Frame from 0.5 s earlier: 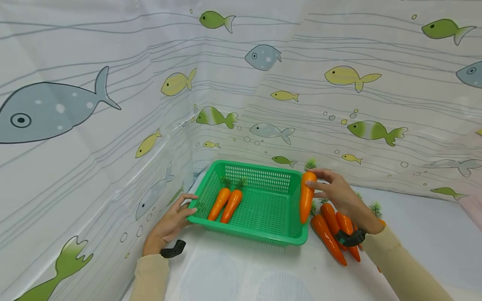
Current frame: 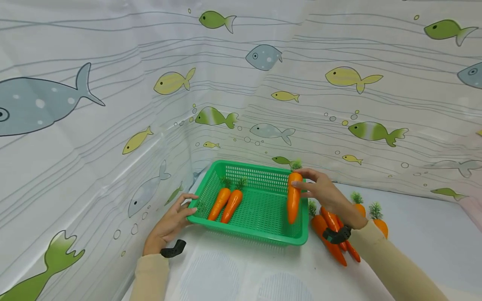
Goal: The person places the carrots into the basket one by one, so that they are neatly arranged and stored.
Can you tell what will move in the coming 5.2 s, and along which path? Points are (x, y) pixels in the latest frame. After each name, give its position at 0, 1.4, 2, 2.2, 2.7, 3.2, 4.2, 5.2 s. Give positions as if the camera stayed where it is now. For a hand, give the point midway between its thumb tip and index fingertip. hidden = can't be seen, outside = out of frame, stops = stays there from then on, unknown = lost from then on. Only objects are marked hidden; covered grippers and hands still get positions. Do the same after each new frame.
orange toy carrot: (294, 197) (245, 207) stops
right hand: (290, 179) (240, 192) (237, 196) (238, 196) (242, 192) (256, 177) (344, 194) (379, 217)

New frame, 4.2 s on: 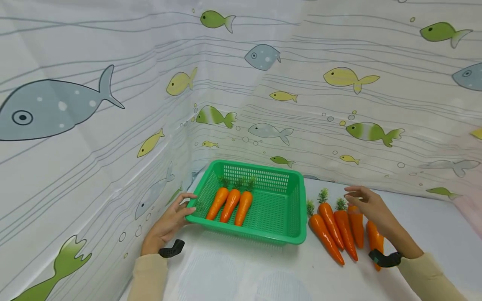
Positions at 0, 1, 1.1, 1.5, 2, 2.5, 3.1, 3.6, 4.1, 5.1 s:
orange toy carrot: (376, 242) (376, 242) (376, 242) (375, 242) (376, 243) (379, 240) (378, 224) (375, 219) (365, 214) (343, 205)
right hand: (342, 193) (376, 215) (375, 217) (371, 217) (368, 221) (374, 219) (378, 206) (373, 201) (363, 195) (342, 186)

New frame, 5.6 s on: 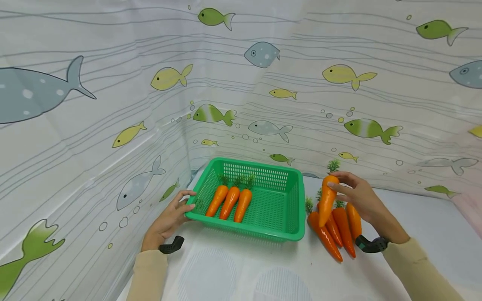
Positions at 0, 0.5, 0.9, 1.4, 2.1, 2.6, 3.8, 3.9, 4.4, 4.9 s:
orange toy carrot: (328, 199) (313, 197) (301, 198) (285, 198) (263, 197) (257, 201) (254, 208) stops
right hand: (327, 180) (312, 178) (299, 178) (281, 178) (259, 179) (253, 184) (250, 195) (250, 196) (254, 189) (273, 177)

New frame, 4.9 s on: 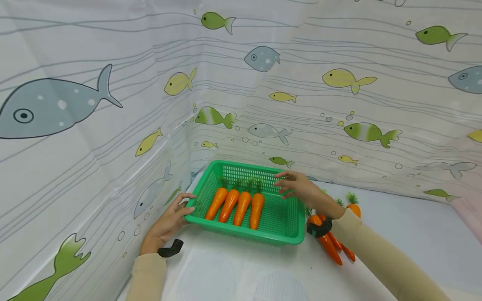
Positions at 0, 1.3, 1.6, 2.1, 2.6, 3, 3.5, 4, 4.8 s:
orange toy carrot: (355, 212) (355, 212) (355, 212) (357, 224) (357, 223) (356, 223) (355, 224) (363, 219) (361, 210)
right hand: (273, 180) (361, 212) (361, 213) (353, 214) (351, 210) (345, 208) (344, 207) (355, 202) (353, 189)

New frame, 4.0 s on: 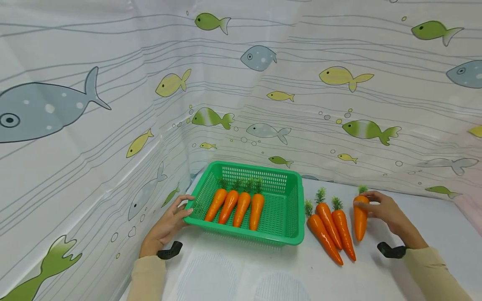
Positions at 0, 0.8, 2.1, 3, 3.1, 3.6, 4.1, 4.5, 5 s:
orange toy carrot: (361, 217) (357, 206) (324, 194) (292, 195) (287, 196) (271, 199) (268, 208) (267, 211) (267, 212)
right hand: (355, 201) (353, 188) (321, 175) (286, 177) (282, 178) (266, 182) (262, 192) (262, 198) (262, 201)

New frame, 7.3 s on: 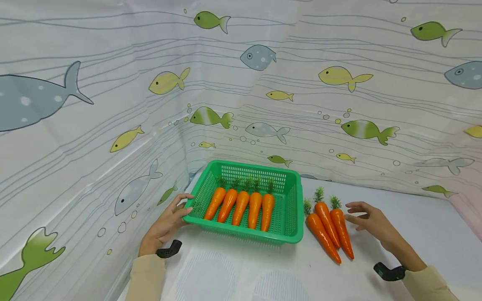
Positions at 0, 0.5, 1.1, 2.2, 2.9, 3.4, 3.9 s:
orange toy carrot: (342, 232) (342, 232) (342, 231) (342, 232) (349, 222) (346, 212) (337, 205)
right hand: (342, 212) (336, 215) (330, 213) (331, 217) (345, 205) (345, 194) (337, 187)

